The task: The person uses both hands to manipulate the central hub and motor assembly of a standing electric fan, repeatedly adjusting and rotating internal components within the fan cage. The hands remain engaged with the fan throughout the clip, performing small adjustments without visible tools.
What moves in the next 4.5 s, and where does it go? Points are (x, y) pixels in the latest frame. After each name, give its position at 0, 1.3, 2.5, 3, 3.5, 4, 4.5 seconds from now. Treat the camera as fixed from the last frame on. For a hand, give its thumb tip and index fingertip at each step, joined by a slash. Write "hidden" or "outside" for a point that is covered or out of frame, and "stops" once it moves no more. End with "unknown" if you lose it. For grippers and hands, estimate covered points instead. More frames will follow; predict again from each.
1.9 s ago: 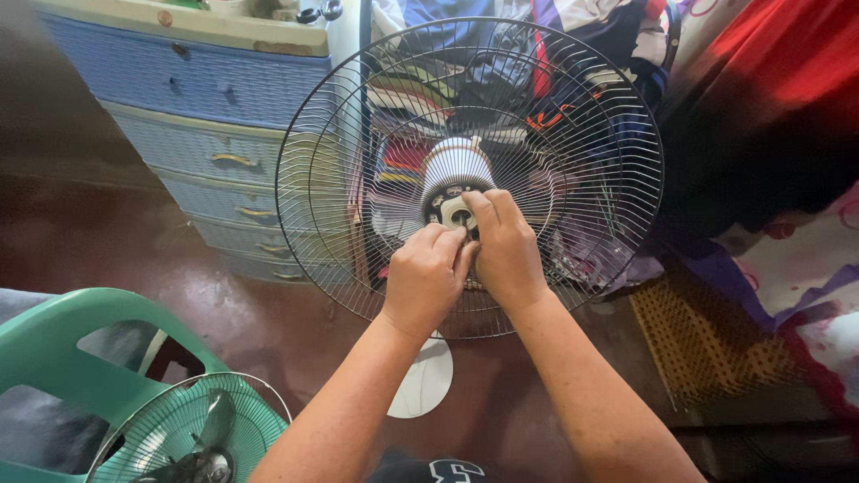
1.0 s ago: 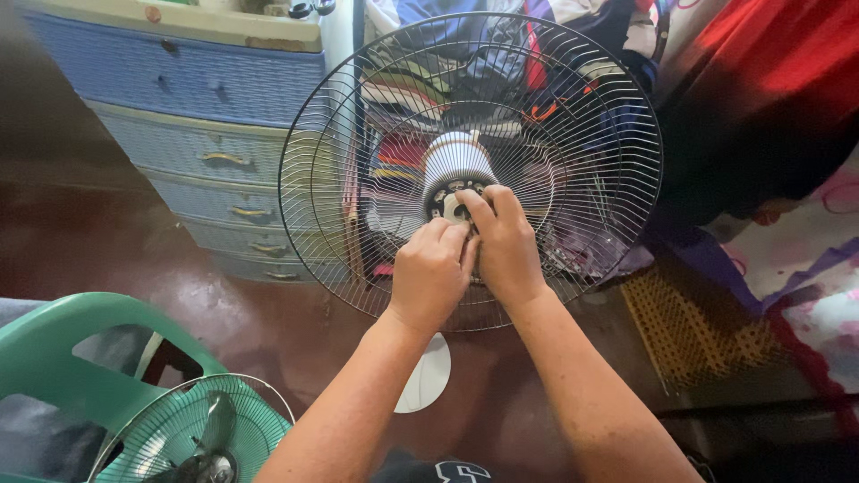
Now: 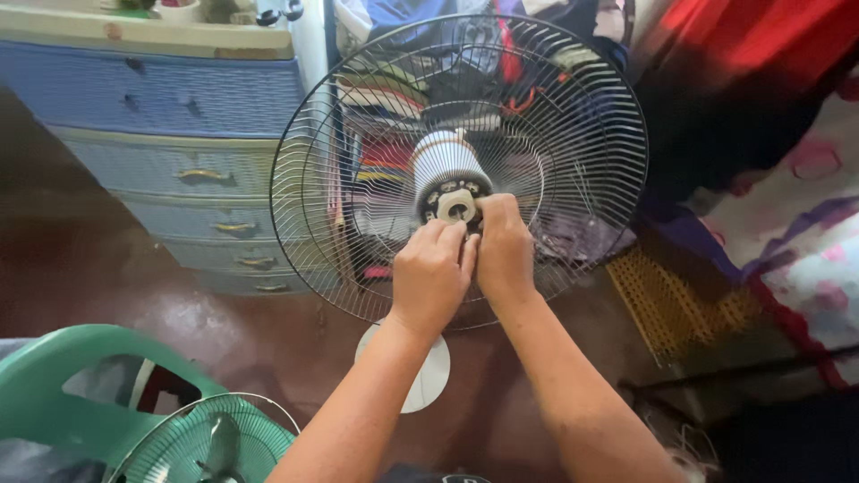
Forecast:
left hand: (474, 239)/(464, 229) (455, 210)/(454, 200) (450, 214)/(448, 205) (453, 215)/(451, 208) (452, 214)/(448, 206) (453, 210)/(449, 203) (459, 208)/(468, 197)

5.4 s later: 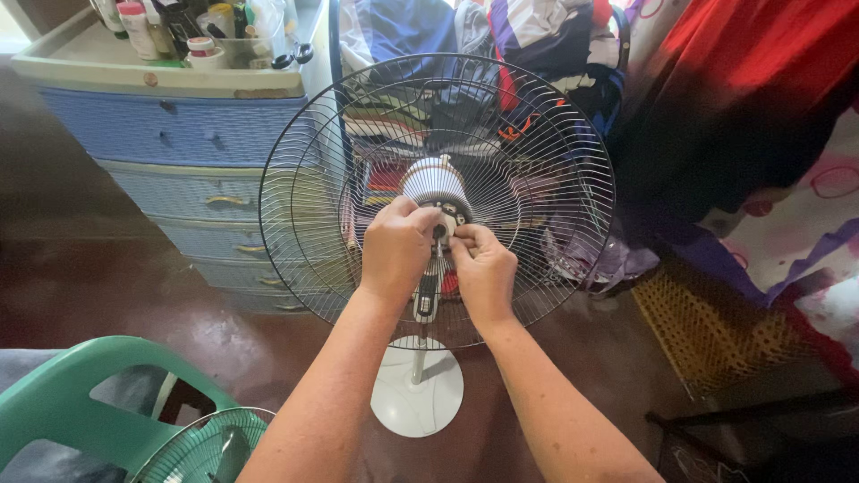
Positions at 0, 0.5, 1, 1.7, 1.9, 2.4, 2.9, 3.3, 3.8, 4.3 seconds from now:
left hand: (433, 222)/(438, 213) (433, 223)/(435, 218) (429, 223)/(433, 213) (437, 220)/(436, 222) (437, 221)/(436, 224) (436, 220)/(434, 222) (441, 242)/(431, 262) stops
right hand: (452, 239)/(454, 230) (451, 237)/(456, 229) (451, 229)/(455, 217) (455, 239)/(458, 232) (453, 234)/(453, 231) (453, 235)/(456, 230) (451, 255)/(453, 213) (441, 246)/(434, 212) stops

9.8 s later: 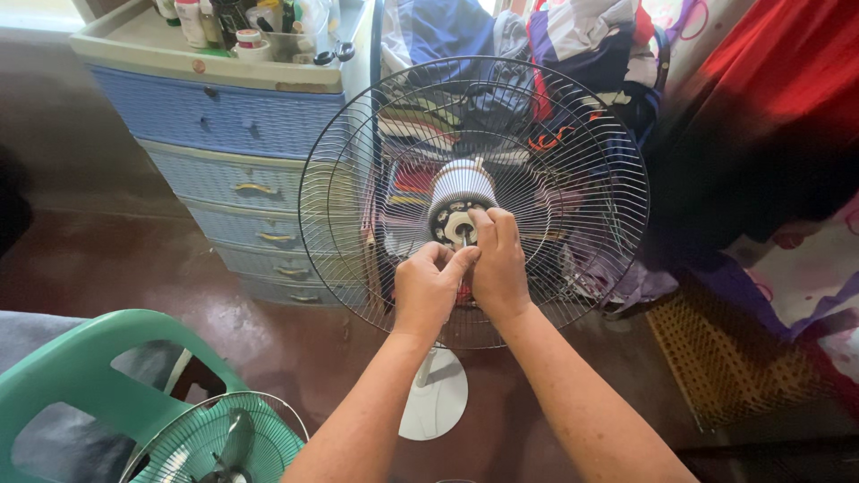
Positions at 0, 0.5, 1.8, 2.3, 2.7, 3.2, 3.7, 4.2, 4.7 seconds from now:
left hand: (476, 249)/(459, 270) (474, 250)/(457, 269) (461, 244)/(459, 240) stops

